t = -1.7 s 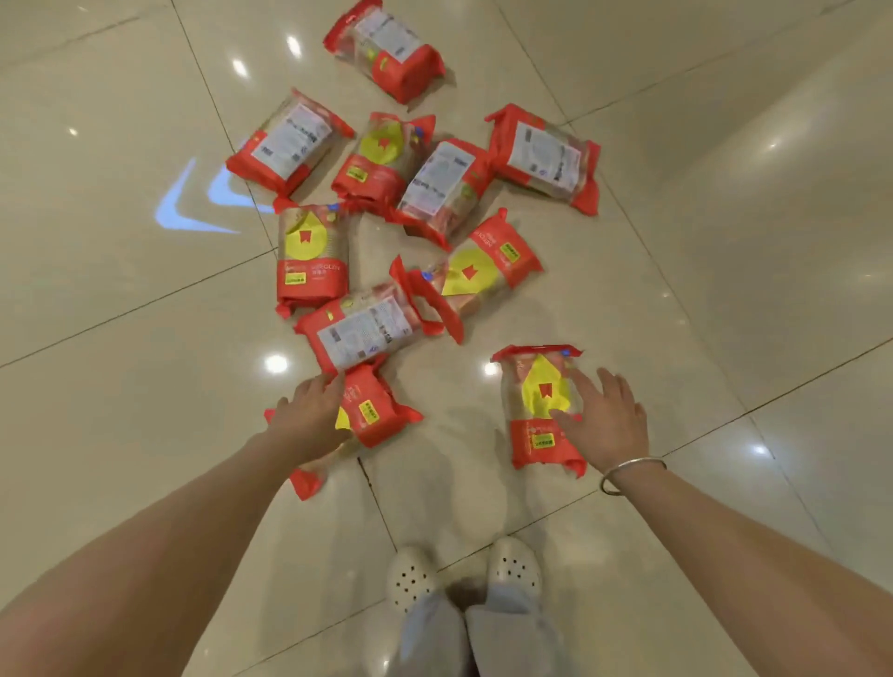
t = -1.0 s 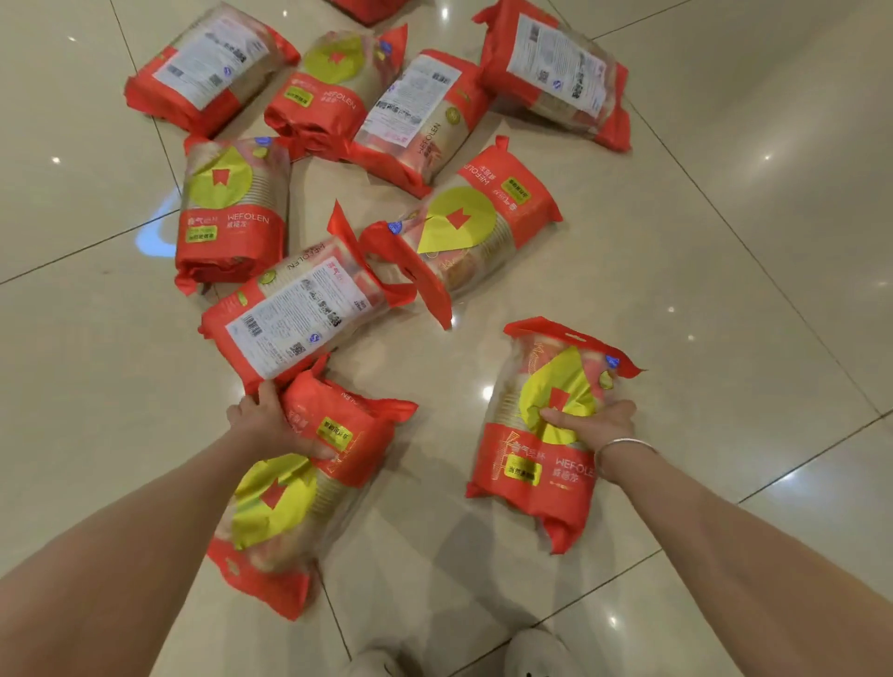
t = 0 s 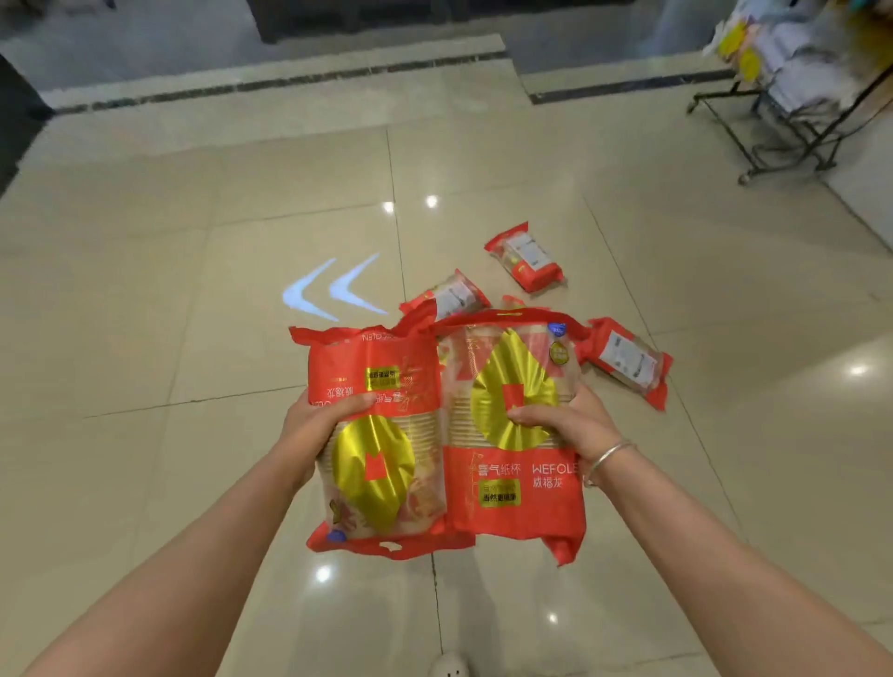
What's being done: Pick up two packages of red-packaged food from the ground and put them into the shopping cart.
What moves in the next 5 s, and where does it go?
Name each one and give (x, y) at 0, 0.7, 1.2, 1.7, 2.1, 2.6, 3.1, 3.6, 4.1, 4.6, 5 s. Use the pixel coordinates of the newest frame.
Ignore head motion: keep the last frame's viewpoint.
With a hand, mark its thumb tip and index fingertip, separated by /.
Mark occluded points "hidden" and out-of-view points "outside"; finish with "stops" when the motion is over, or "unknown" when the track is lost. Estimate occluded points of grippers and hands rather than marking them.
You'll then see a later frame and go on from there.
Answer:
red and gold package: (377, 440) hidden hidden hidden hidden outside outside outside outside stops
red and gold package: (512, 433) hidden hidden hidden outside outside outside outside hidden hidden hidden

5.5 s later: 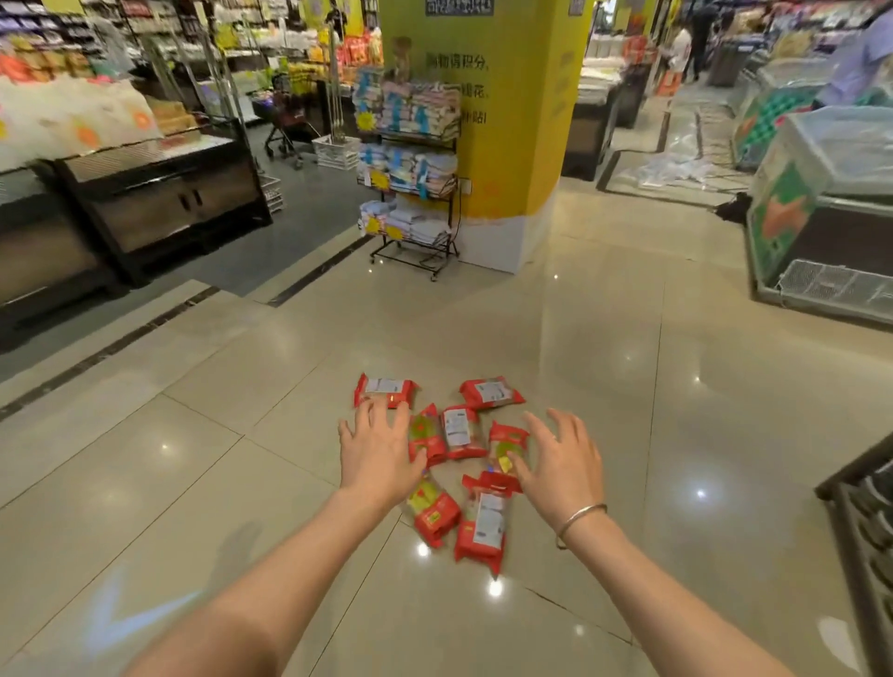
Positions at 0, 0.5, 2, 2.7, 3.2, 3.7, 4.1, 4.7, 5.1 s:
red and gold package: (431, 508) (431, 508) (420, 483) (286, 373) outside hidden hidden hidden hidden
red package with white label: (486, 522) (486, 522) (478, 500) (374, 343) (66, 564) hidden hidden hidden hidden
left hand: (425, 443)/(403, 398) (446, 381)/(432, 362) (426, 483)/(408, 489) (296, 379)/(256, 388) outside unknown
right hand: (510, 458)/(526, 422) (503, 396)/(511, 372) (476, 493)/(490, 487) (370, 342)/(379, 319) (47, 572)/(43, 507) unknown

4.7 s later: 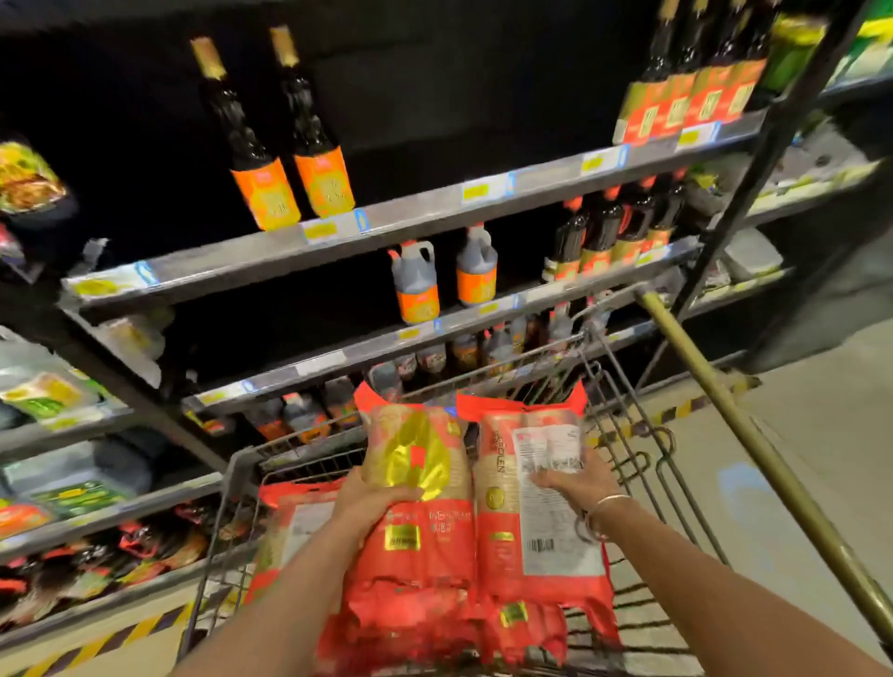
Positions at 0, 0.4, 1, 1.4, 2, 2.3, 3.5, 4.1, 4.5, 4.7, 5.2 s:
red package with white label: (537, 503) (510, 509) (511, 505) (516, 513) stops
left hand: (426, 497)/(397, 478) (415, 499)/(398, 477) (437, 481)/(375, 435) (515, 379)/(494, 335) outside unknown
right hand: (531, 489)/(544, 467) (500, 490)/(520, 484) (522, 475)/(530, 463) (571, 400)/(589, 373) unknown

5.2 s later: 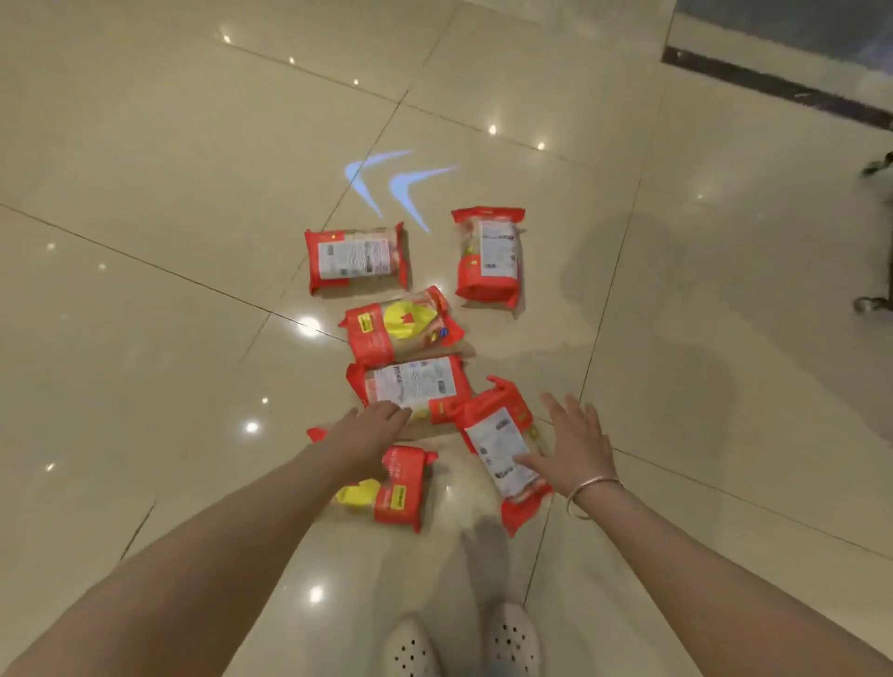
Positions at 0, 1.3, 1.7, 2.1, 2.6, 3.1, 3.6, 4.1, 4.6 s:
red and gold package: (374, 483) (340, 483) outside hidden hidden hidden hidden hidden hidden
red package with white label: (504, 449) (486, 453) (139, 232) hidden hidden hidden hidden hidden outside
left hand: (388, 481)/(406, 406) (360, 471)/(319, 445) outside unknown
right hand: (514, 453)/(548, 386) (467, 447)/(504, 408) outside unknown

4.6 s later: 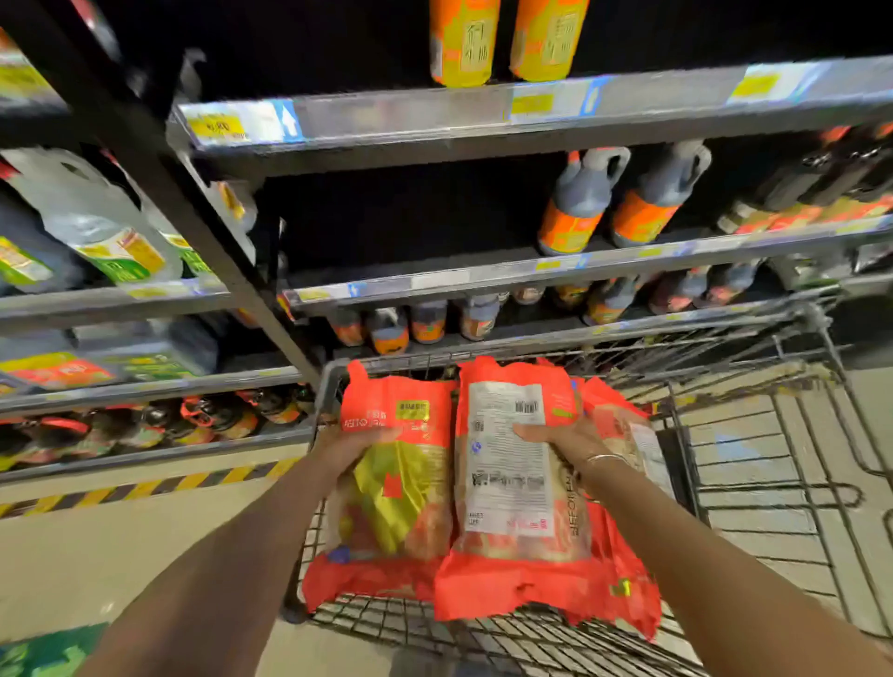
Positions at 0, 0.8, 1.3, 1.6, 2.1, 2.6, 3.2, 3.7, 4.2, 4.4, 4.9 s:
red package with white label: (516, 477) (486, 475) (615, 540) stops
left hand: (412, 434)/(392, 425) (417, 434)/(376, 375) (607, 411)/(597, 320) outside unknown
right hand: (504, 443)/(532, 413) (473, 428)/(525, 367) (670, 457)/(736, 413) outside unknown

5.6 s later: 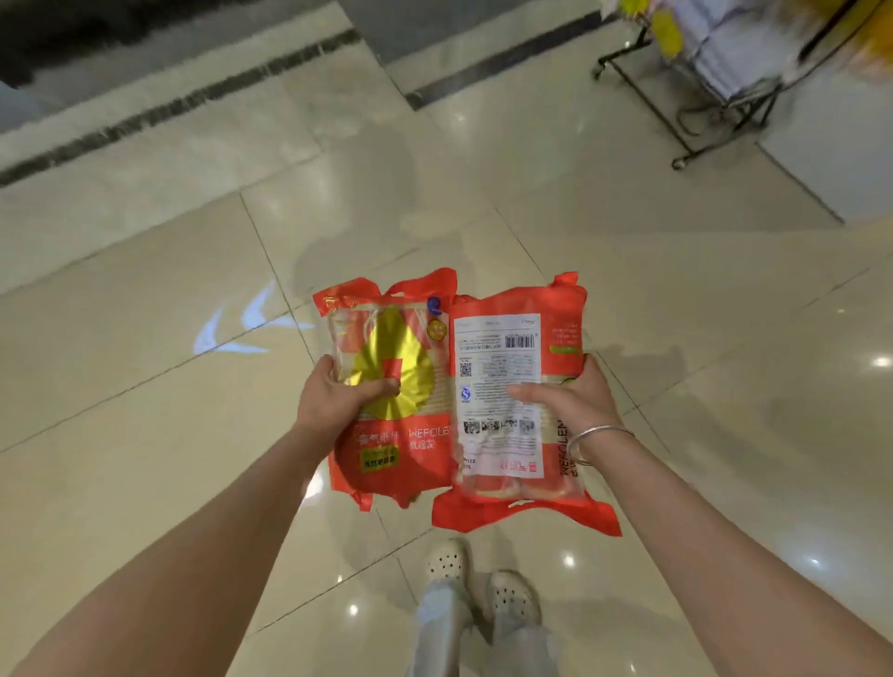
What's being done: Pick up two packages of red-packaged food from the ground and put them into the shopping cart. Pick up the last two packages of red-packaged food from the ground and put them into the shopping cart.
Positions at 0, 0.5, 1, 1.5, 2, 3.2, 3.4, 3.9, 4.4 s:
left hand: (401, 386)/(363, 367) outside unknown
right hand: (503, 396)/(539, 362) outside unknown

